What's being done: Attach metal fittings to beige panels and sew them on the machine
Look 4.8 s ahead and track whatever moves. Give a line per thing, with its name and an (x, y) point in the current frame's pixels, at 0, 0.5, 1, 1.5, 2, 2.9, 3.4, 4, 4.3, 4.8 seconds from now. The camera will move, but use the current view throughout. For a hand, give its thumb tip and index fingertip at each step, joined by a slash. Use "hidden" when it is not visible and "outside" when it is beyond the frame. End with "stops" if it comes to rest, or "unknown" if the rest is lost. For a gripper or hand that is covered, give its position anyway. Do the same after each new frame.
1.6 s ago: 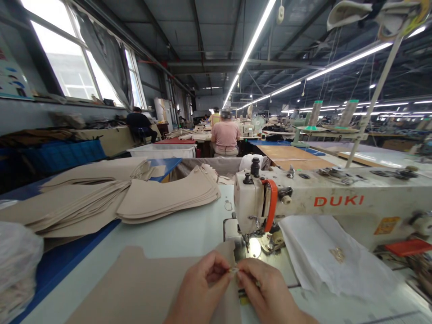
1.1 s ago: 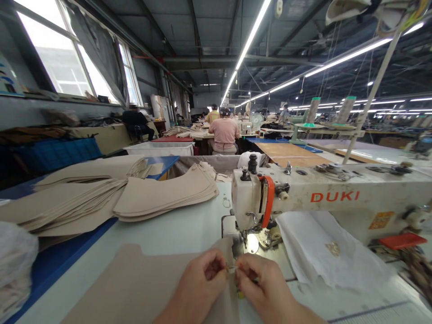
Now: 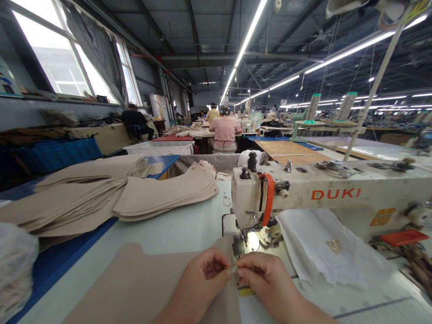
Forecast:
beige fabric panel: (154, 287) (154, 287) (154, 287) (154, 287) (151, 302) (158, 297) (161, 295) (160, 291) (164, 284) (167, 281)
gold metal fitting with beige tab: (234, 267) (233, 266) (235, 266) (232, 264) (230, 257) (237, 255) (235, 258) stops
left hand: (232, 272)/(228, 272) (232, 272)/(229, 271) (229, 270)/(230, 271) (219, 269)/(225, 246) (220, 273)/(230, 265) (226, 259)/(231, 268) (227, 259)/(233, 268) (229, 259)/(233, 268) (231, 258)/(235, 268) (233, 257)/(236, 265)
right hand: (238, 273)/(232, 280) (240, 271)/(234, 279) (245, 271)/(241, 279) (244, 270)/(240, 275) (236, 262)/(235, 268) (245, 264)/(239, 268) (242, 270)/(238, 269) (238, 299)/(240, 296) (235, 305)/(238, 303) (234, 305)/(239, 304)

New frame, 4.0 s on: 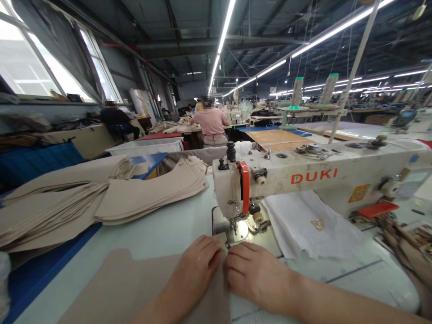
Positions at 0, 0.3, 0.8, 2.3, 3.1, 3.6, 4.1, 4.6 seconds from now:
beige fabric panel: (145, 290) (148, 284) (151, 280) (153, 280) (146, 288) (141, 293) (159, 286) (169, 272)
gold metal fitting with beige tab: (224, 249) (224, 250) (225, 250) (225, 249) (222, 248) (222, 248) (235, 244) (234, 235)
left hand: (217, 250)/(222, 258) (219, 249)/(223, 257) (221, 248)/(225, 255) (224, 250)/(225, 255) (219, 250)/(225, 255) (219, 250)/(226, 256) (233, 247)/(238, 252) (233, 235)/(238, 241)
right hand: (227, 286)/(229, 282) (225, 290)/(228, 288) (224, 291)/(229, 289) (223, 286)/(229, 284) (224, 276)/(222, 269) (222, 274)/(225, 269) (238, 266)/(240, 264) (238, 255)/(239, 252)

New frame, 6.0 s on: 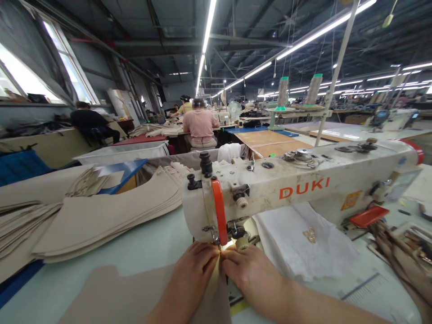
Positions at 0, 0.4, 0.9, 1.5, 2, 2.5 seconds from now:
beige fabric panel: (142, 297) (141, 302) (129, 322) (131, 320) stops
left hand: (214, 252)/(221, 258) (214, 253)/(222, 257) (211, 270)/(221, 258) (213, 269)/(225, 261) (212, 264)/(225, 255) (213, 263)/(225, 255)
right hand: (222, 275)/(225, 274) (222, 276)/(225, 272) (222, 293)/(223, 288) (223, 289)/(225, 285) stops

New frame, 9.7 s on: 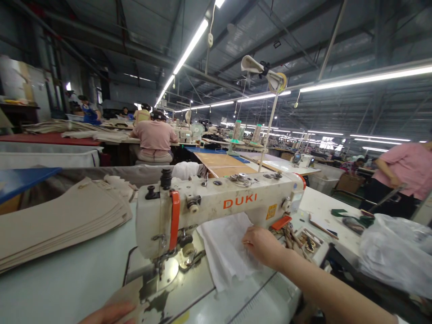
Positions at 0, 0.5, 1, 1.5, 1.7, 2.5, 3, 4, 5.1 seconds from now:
gold metal fitting with beige tab: (246, 242) (243, 241) (217, 276) (147, 322) outside outside outside (138, 323) outside
right hand: (248, 242)/(248, 250) (248, 246)/(244, 251) (216, 280)/(214, 281) (144, 322)/outside outside unknown

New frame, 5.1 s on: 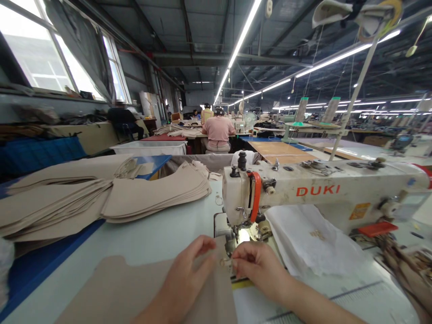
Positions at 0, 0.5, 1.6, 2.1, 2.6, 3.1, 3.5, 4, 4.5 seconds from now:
beige fabric panel: (143, 293) (151, 297) (152, 302) (154, 293) (156, 286) (160, 284) (156, 288) (151, 294) (167, 278)
gold metal fitting with beige tab: (227, 262) (221, 258) (228, 261) (229, 262) (228, 258) (230, 258) (229, 257) (228, 258) (235, 246)
left hand: (216, 257)/(217, 253) (215, 266)/(221, 253) (221, 258)/(227, 267) (224, 257)/(228, 266) (224, 257)/(229, 265) (228, 255)/(232, 263) (227, 257)/(230, 265) (225, 260)/(233, 263) (234, 249)/(239, 252)
right hand: (229, 265)/(234, 270) (226, 260)/(230, 262) (247, 284)/(242, 287) (231, 291)/(234, 293) (231, 291)/(234, 297) (230, 294)/(234, 298) (229, 287)/(229, 283) (229, 285)/(228, 280) (238, 272)/(240, 267)

